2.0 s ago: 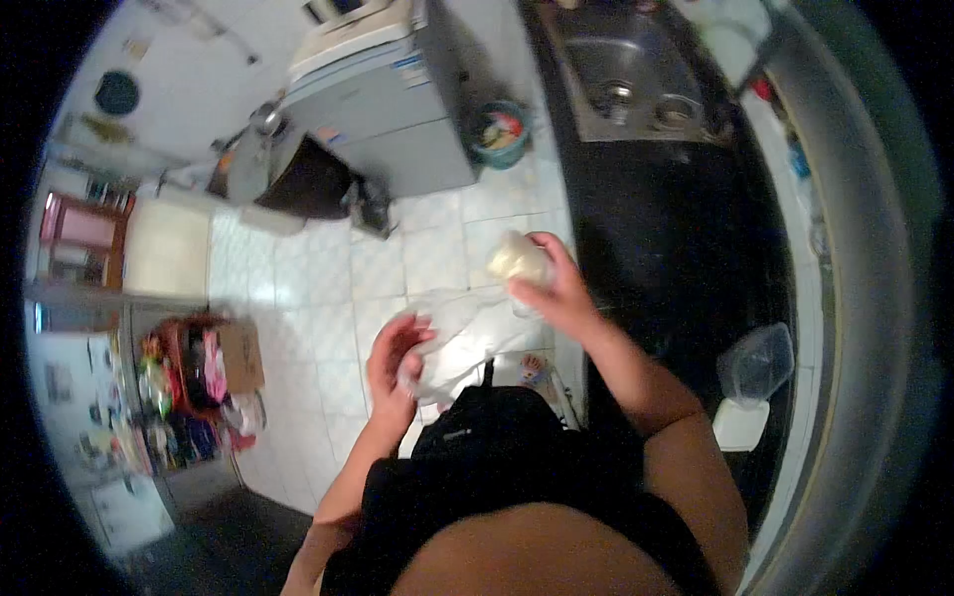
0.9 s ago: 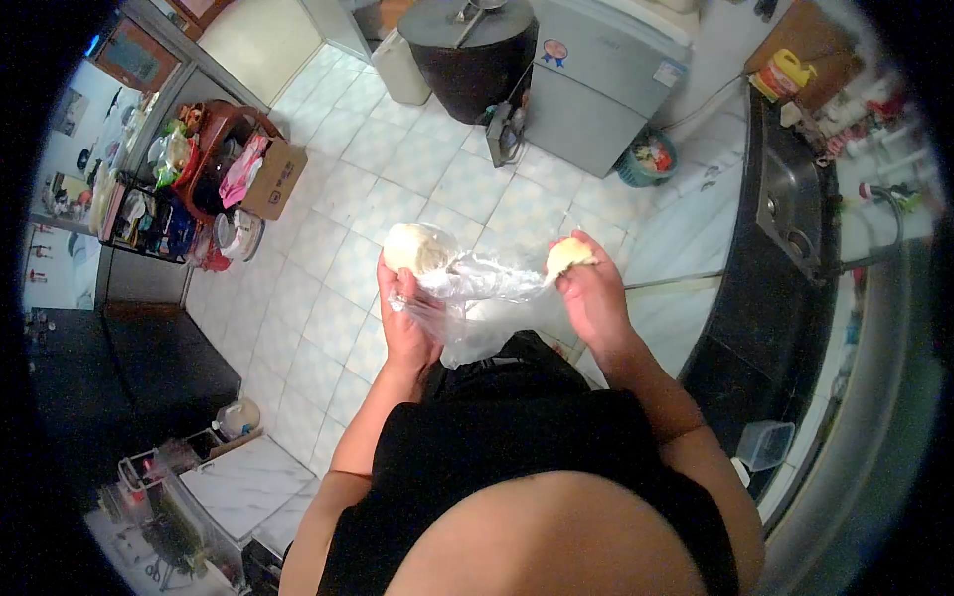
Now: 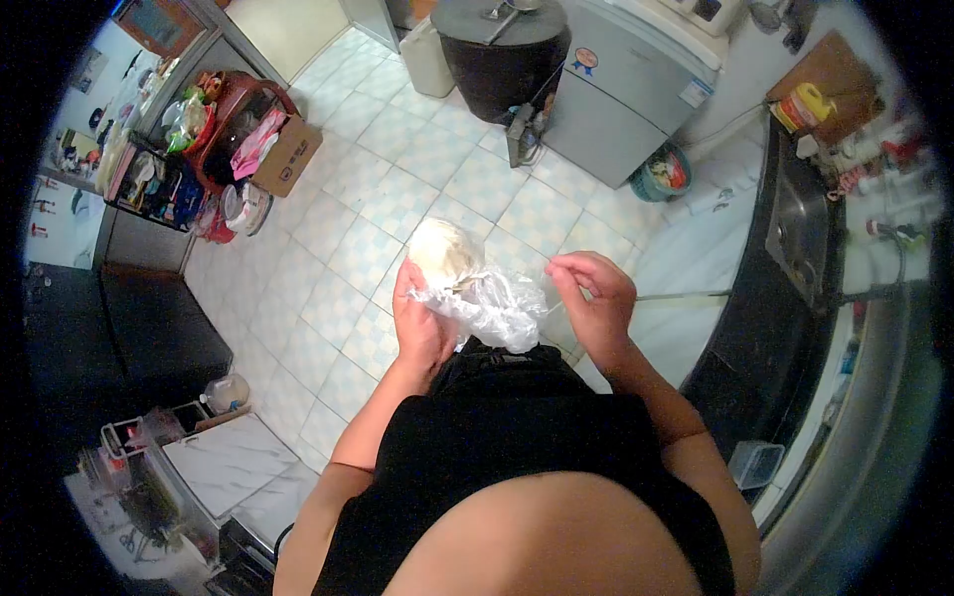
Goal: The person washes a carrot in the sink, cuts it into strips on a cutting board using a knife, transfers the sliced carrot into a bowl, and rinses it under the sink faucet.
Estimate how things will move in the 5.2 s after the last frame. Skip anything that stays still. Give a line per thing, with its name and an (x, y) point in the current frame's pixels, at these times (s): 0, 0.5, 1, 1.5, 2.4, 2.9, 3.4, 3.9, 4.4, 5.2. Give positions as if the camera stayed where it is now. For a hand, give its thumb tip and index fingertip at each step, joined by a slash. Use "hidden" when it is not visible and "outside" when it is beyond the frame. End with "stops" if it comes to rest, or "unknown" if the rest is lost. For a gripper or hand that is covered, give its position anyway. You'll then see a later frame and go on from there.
steamed bun roll: (443, 252) (443, 269) (477, 281) (500, 231) (447, 226) (570, 132) (636, 88) (600, 55) (591, 42) (299, 96)
clear plastic bag with handles: (499, 316) (464, 320) (476, 330) (454, 301) (426, 225) (528, 148) (620, 85) (606, 60) (592, 46) (312, 55)
crumpled clear plastic wrap: (477, 294) (448, 291) (440, 293) (417, 262) (406, 168) (538, 125) (681, 157) hidden hidden hidden
left hand: (410, 263)/(432, 242) (418, 283)/(429, 273) (407, 265)/(422, 277) (364, 234)/(393, 244) (362, 166)/(383, 165) (519, 115)/(519, 123) (594, 76)/(594, 74) (592, 60)/(593, 59) (570, 44)/(570, 43) (267, 103)/(296, 96)
right hand: (556, 271)/(555, 262) (456, 304)/(466, 243) (492, 290)/(466, 264) (511, 234)/(487, 225) (432, 239)/(441, 205) (544, 141)/(553, 115) (692, 159)/(696, 163) (698, 145)/(705, 145) (616, 143)/(615, 121) (292, 80)/(294, 90)

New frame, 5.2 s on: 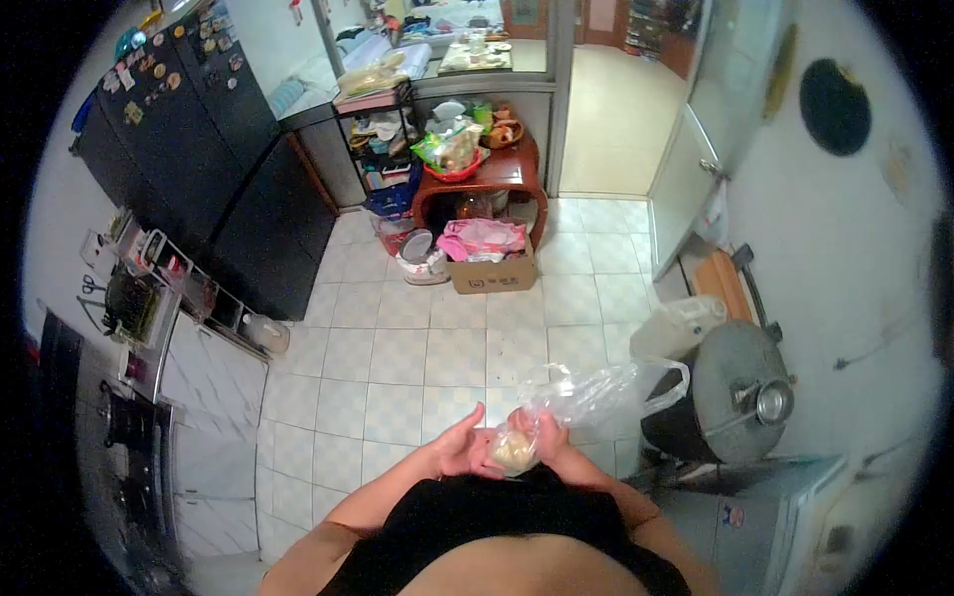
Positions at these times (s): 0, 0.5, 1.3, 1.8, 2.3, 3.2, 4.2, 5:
steamed bun roll: (514, 450) (363, 314) (273, 206) (250, 188) (238, 183) (210, 124) (207, 133) (207, 133)
clear plastic bag with handles: (574, 410) (417, 231) (270, 197) (245, 180) (234, 174) (212, 116) (210, 124) (210, 124)
dark refrigerator door: (227, 86) (227, 86) (227, 86) (227, 86) (215, 95) (283, 64) (289, 63) (281, 61)
left hand: (486, 411)/(516, 434) (390, 261)/(399, 244) (267, 194)/(268, 198) (240, 180)/(242, 185) (228, 176)/(223, 182) (217, 116)/(205, 123) (228, 120)/(223, 118) unknown
right hand: (531, 414)/(521, 428) (406, 264)/(411, 275) (277, 193)/(277, 197) (253, 155)/(258, 168) (260, 154)/(255, 161) (318, 113)/(315, 117) (329, 114)/(329, 120) (320, 120)/(322, 124)

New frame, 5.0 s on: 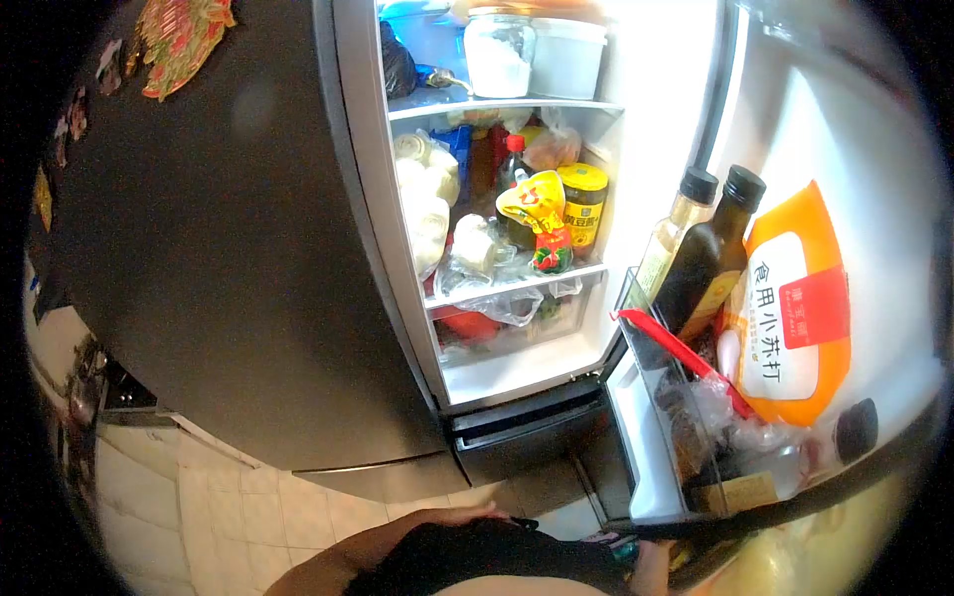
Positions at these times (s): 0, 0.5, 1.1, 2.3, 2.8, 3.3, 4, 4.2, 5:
dark refrigerator door: (790, 320) (793, 319) (795, 329) (789, 335) (790, 320) (710, 350) (213, 459) hidden hidden
plastic bag of carrots: (552, 145) (552, 145) (552, 145) (552, 138) (570, 284) (349, 580) outside hidden hidden
right hand: (667, 495)/(663, 495) (649, 534)/(649, 535) (649, 502)/(652, 503) (651, 540)/(659, 540) (660, 531)/(663, 533) (611, 524)/(617, 523) (233, 542)/(239, 537) unknown

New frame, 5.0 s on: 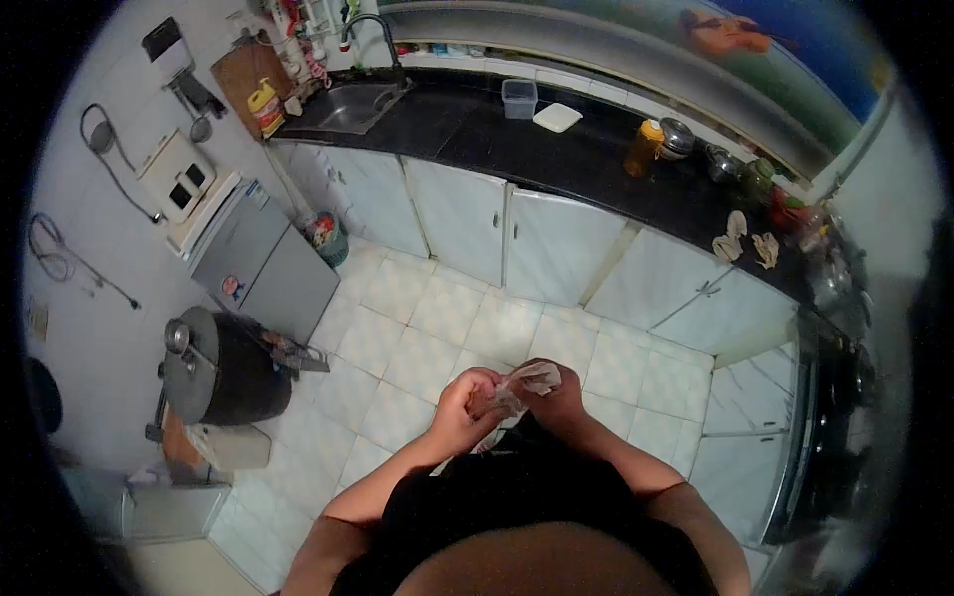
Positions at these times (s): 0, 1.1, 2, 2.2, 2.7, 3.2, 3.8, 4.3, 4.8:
plastic bag of carrots: (510, 392) (516, 115) (512, 132) (537, 131) (547, 128) (536, 134) stops
left hand: (506, 405)/(496, 392) (502, 105)/(505, 108) (495, 121)/(497, 118) (483, 111)/(487, 106) (538, 108)/(545, 102) (528, 131)/(534, 124) (524, 151)/(533, 143) (509, 146)/(513, 138) (506, 152)/(512, 145)
right hand: (511, 391)/(513, 379) (508, 111)/(514, 109) (538, 129)/(538, 128) (559, 132)/(562, 133) (560, 131)/(563, 131) (543, 130)/(546, 127) (540, 138)/(543, 139) (537, 152)/(540, 148) (524, 149)/(529, 153)

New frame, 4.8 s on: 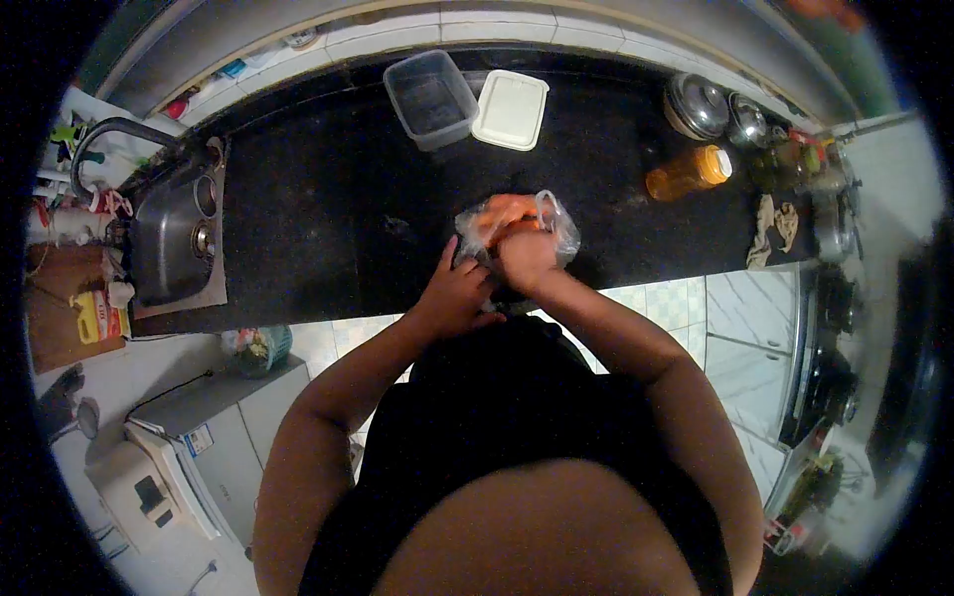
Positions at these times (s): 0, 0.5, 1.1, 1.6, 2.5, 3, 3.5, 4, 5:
whole carrot: (504, 236) (504, 236) (504, 236) (504, 236) (504, 236) (499, 241) (524, 236) (410, 253) (212, 213)
small carrot piece: hidden hidden hidden (506, 241) (457, 259) (410, 327) (332, 448) (259, 365) (129, 281)
left hand: (500, 315)/(495, 281) (496, 303)/(484, 282) (495, 301)/(488, 278) (488, 255)/(486, 240) (457, 250)/(456, 243) (388, 486)/(395, 493) (326, 438)/(321, 440) (254, 366)/(259, 352) (125, 285)/(125, 274)
right hand: (505, 254)/(513, 249) (511, 254)/(509, 246) (513, 256)/(509, 247) (524, 242)/(518, 231) (530, 242)/(527, 231) (507, 246)/(501, 232) (519, 247)/(528, 219) (407, 266)/(420, 225) (184, 181)/(196, 179)

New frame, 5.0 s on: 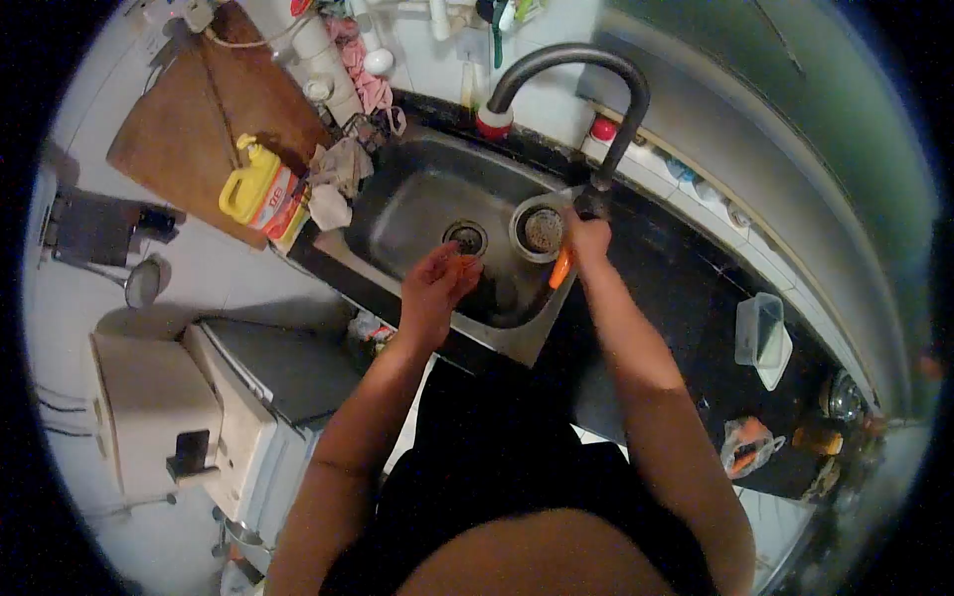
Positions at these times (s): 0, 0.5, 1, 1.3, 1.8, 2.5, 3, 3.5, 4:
whole carrot: (562, 265) (559, 263) (545, 270) (514, 216) (475, 199) (490, 201) (489, 205) (487, 202) (469, 188)
small carrot piece: (464, 265) (478, 167) (479, 177) (470, 193) (474, 192) (479, 191) (470, 197) hidden hidden
left hand: (456, 266)/(456, 246) (484, 172)/(488, 155) (495, 170)/(497, 172) (481, 187)/(485, 187) (464, 157)/(473, 176) (475, 187)/(480, 192) (462, 197)/(464, 193) (351, 154)/(351, 140) (475, 178)/(481, 176)
right hand: (568, 209)/(576, 220) (580, 218)/(580, 222) (569, 222)/(569, 230) (549, 190)/(542, 195) (471, 192)/(479, 187) (493, 186)/(486, 197) (491, 195)/(486, 205) (488, 199)/(485, 206) (459, 214)/(478, 191)

